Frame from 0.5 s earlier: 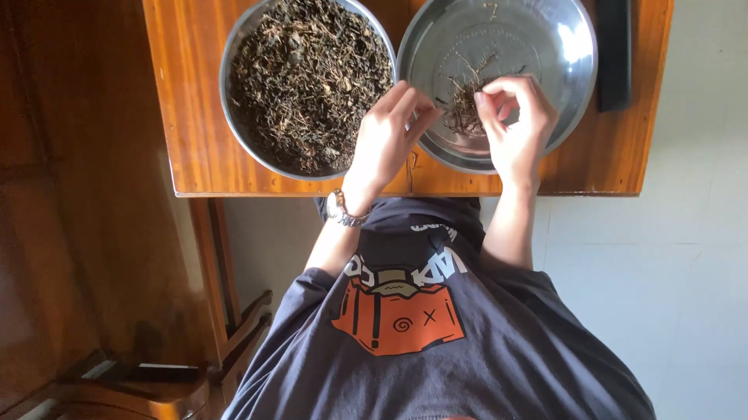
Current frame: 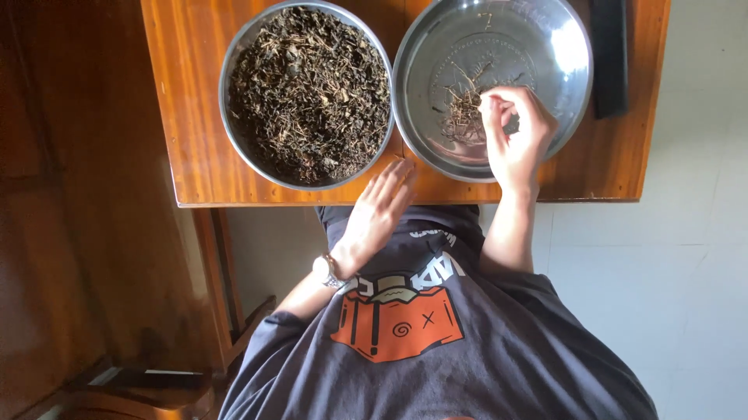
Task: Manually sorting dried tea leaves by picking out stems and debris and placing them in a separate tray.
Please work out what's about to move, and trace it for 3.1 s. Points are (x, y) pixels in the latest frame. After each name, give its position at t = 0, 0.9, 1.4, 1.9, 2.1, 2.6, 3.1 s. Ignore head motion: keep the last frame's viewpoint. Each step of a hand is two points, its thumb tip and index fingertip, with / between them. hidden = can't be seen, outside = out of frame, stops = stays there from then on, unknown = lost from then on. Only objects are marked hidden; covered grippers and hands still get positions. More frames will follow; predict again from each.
small dark tea stem: (413, 174) (417, 185) (391, 162) hidden hidden hidden hidden
left hand: (413, 188)/(417, 170) (412, 201)/(417, 197) (379, 169)/(379, 164) (333, 123)/(335, 126) (319, 90)/(321, 86) (321, 93)/(329, 80) (320, 89)/(325, 72)
right hand: (491, 95)/(486, 93) (422, 146)/(418, 138) (400, 157)/(402, 162) (478, 89)/(476, 96) (456, 101)/(461, 104) stops

